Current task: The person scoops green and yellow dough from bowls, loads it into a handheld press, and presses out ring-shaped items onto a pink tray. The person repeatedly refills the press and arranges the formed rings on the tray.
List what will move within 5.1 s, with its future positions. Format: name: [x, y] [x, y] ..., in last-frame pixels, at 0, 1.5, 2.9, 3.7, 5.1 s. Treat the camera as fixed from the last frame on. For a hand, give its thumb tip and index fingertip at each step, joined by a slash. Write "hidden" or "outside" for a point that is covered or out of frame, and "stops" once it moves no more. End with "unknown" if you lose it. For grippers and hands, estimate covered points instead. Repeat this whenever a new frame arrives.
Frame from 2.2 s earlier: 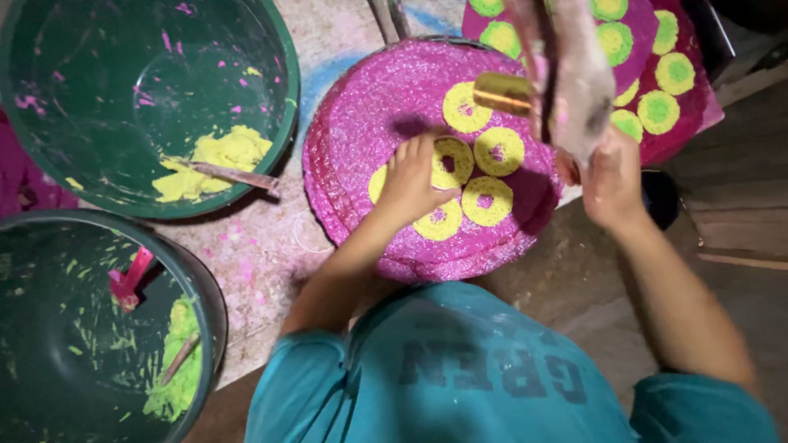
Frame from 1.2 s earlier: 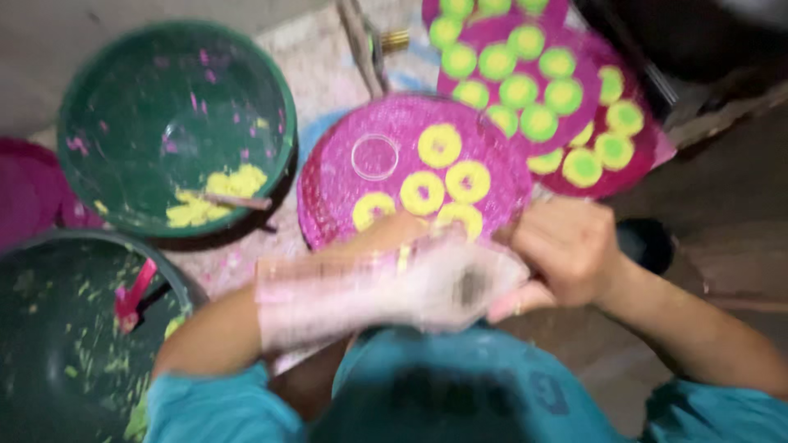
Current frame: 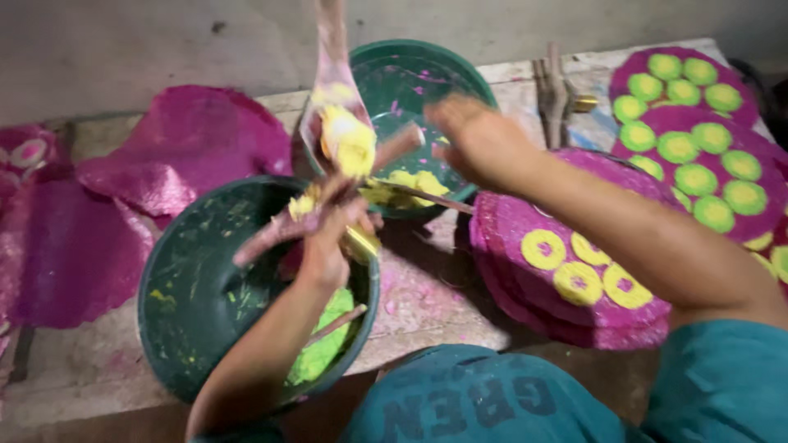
wooden press with brass barrel for yellow dough: [332, 178] [314, 121] [355, 166] [291, 121] [687, 270]
flat wooden spatula for yellow dough: [425, 197] [460, 176] [414, 185] [440, 211] [427, 189]
left hand: [354, 216]/[354, 191] [336, 132]/[318, 116] [378, 171]/[350, 130] [317, 140]/[313, 132] [604, 242]/[605, 204]
right hand: [436, 154]/[426, 112] [480, 180]/[477, 181] [423, 207]/[405, 165] [436, 215]/[427, 206] [713, 353]/[686, 301]

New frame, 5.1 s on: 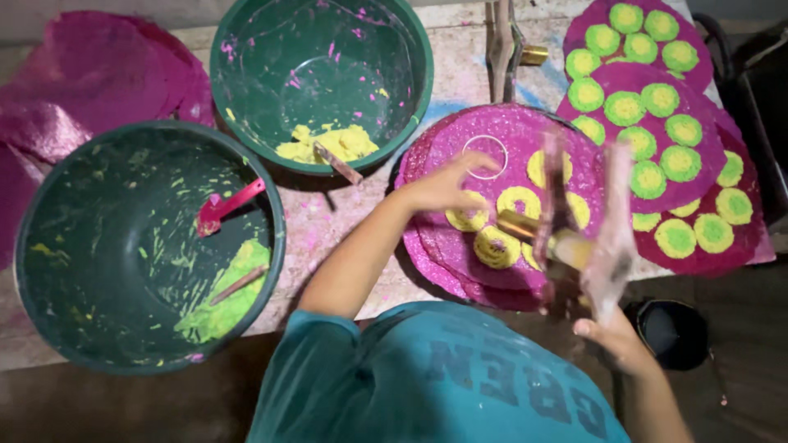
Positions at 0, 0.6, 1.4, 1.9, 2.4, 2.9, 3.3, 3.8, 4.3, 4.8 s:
wooden press with brass barrel for yellow dough: [579, 244] [607, 237] [592, 261] [500, 240] [473, 184] [477, 173] [473, 181] [576, 157] [625, 204] [607, 219]
round tray with pink liners: [507, 203] [505, 204] [496, 172] [496, 172] [496, 172] [496, 172] [496, 172] [496, 172] [496, 172] [500, 183]
thin white ring mold: [484, 156] [484, 156] [458, 225] [454, 217] [451, 207] [451, 207] [451, 207] [451, 204] [437, 167] [440, 185]
left hand: [494, 214]/[501, 173] [408, 208]/[401, 187] [454, 252]/[444, 185] [397, 140]/[477, 117] [375, 121]/[389, 130] [391, 106]/[404, 118] [386, 118]/[400, 129] [455, 210]/[457, 154] [443, 208]/[433, 136] [403, 212]/[416, 172]
right hand: [585, 329]/[579, 274] [590, 313]/[575, 266] [568, 336]/[563, 293] [548, 263]/[517, 292] [514, 204]/[512, 248] [506, 193]/[513, 223] [502, 203]/[508, 241] [620, 186]/[576, 201] [667, 263]/[603, 237] [646, 270]/[588, 241]

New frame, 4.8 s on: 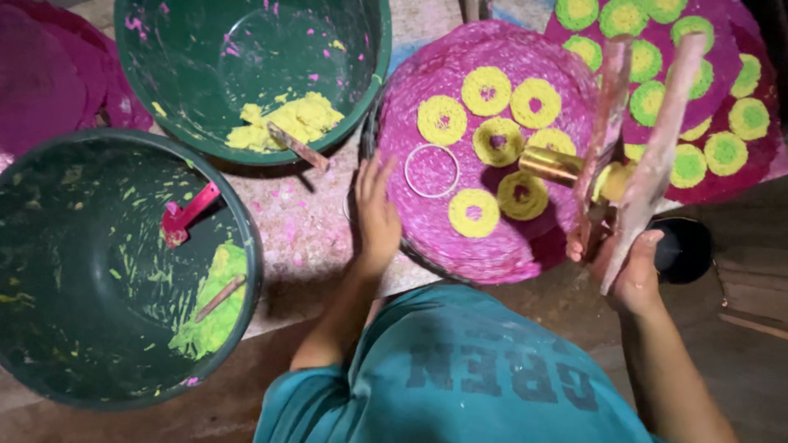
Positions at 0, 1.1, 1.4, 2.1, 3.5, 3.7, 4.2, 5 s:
wooden press with brass barrel for yellow dough: [616, 178] [448, 155] [468, 146] [471, 154] [628, 153] [571, 29] outside [394, 15]
wooden press with brass barrel for green dough: [474, 10] [474, 10] [474, 10] [474, 10] [474, 10] [474, 10] [474, 10] outside
round tray with pink liners: [490, 153] [495, 148] [495, 148] [495, 148] [495, 148] [495, 148] [495, 148] [475, 163]
thin white ring mold: [431, 170] [431, 170] [431, 170] [431, 170] [458, 200] [413, 209] [346, 225] hidden
left hand: [387, 200]/[394, 154] [323, 110]/[361, 124] [355, 97]/[383, 115] [365, 102]/[390, 122] [462, 228]/[429, 167] [422, 239]/[380, 186] [363, 230]/[328, 204] [366, 207]/[353, 185]
right hand: [667, 232]/[594, 202] [484, 162]/[505, 202] [501, 153]/[512, 168] [502, 160]/[511, 177] [649, 212]/[597, 208] [579, 80]/[557, 87] outside outside

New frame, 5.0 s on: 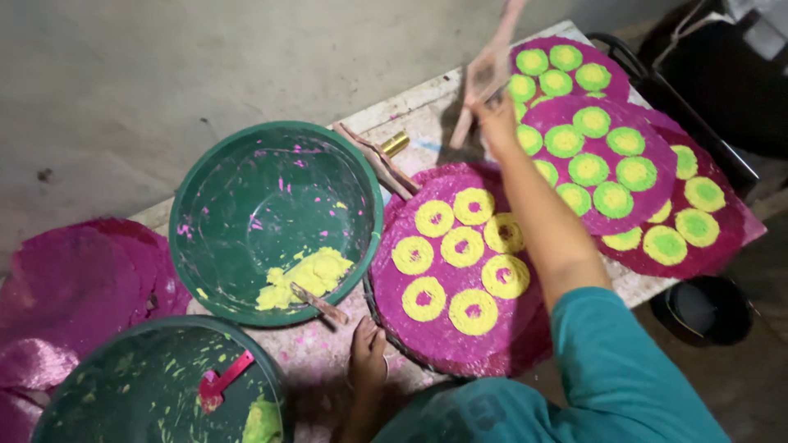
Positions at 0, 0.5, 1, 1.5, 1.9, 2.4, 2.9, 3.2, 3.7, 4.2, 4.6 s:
wooden press with brass barrel for green dough: [489, 71] [702, 205] [592, 276] [448, 317] [435, 318] [423, 344] outside outside [299, 391] [230, 390] [220, 408]
left hand: [382, 323]/[368, 304] [394, 341]/[371, 312] [403, 329]/[366, 306] [367, 238]/[383, 252] [364, 244]/[376, 260] [439, 355]/[436, 316] outside outside [316, 413]/[337, 392] [313, 374]/[302, 343] [305, 379]/[294, 350]
right hand: [468, 100]/[495, 75] [644, 225]/[649, 202] [628, 300]/[598, 294] [497, 276]/[516, 306] [482, 285]/[497, 300] [503, 348]/[493, 310] outside outside [333, 315]/[309, 310] [375, 315]/[321, 353] [371, 319]/[317, 345]

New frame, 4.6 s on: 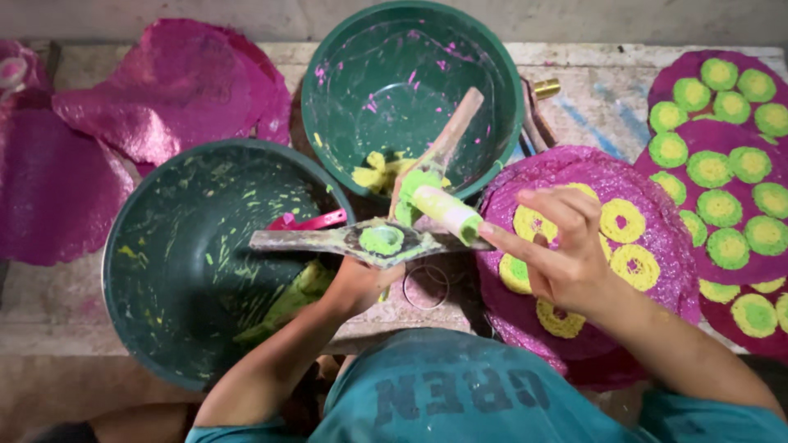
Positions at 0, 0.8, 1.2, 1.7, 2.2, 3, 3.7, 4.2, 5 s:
wooden press with brass barrel for green dough: [394, 231] [136, 320] [158, 343] [125, 349] [125, 346] [191, 342] [193, 318] [186, 313] [181, 318]
flat wooden spatula for green dough: hidden [314, 311] [323, 278] [329, 322] [332, 313] [304, 247] [240, 299] [234, 294] [226, 294]
left hand: [405, 264]/[407, 235] [187, 327]/[153, 312] [199, 330]/[166, 327] [148, 321]/[72, 330] [149, 323]/[81, 327] [207, 334]/[158, 307] [222, 335]/[177, 297] [223, 338]/[161, 290] [200, 317]/[146, 279]
right hand: [529, 237]/[482, 229] [332, 303]/[325, 284] [343, 279]/[321, 276] [342, 334]/[300, 324] [336, 330]/[330, 321] [292, 262]/[289, 258] [253, 321]/[244, 315] [250, 327]/[232, 316] [207, 338]/[179, 321]

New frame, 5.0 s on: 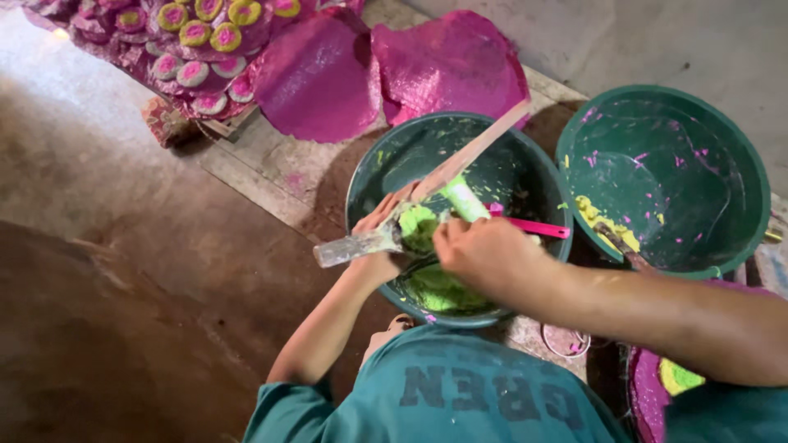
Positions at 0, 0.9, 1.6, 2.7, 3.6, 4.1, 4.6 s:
wooden press with brass barrel for green dough: [416, 221] [382, 178] [353, 161] [528, 341] outside outside outside
round tray with pink liners: [671, 388] [671, 388] [671, 388] [671, 388] outside outside outside
flat wooden spatula for green dough: [446, 226] [435, 215] [485, 260] hidden [555, 322] stops
left hand: [426, 230]/[418, 179] [394, 194]/[375, 155] [383, 203]/[378, 177] [530, 377]/[562, 353] outside/[687, 440] outside/[715, 401] outside
right hand: [459, 247]/[446, 222] [448, 233]/[443, 205] [490, 281]/[480, 255] [660, 434]/[670, 328] outside outside outside

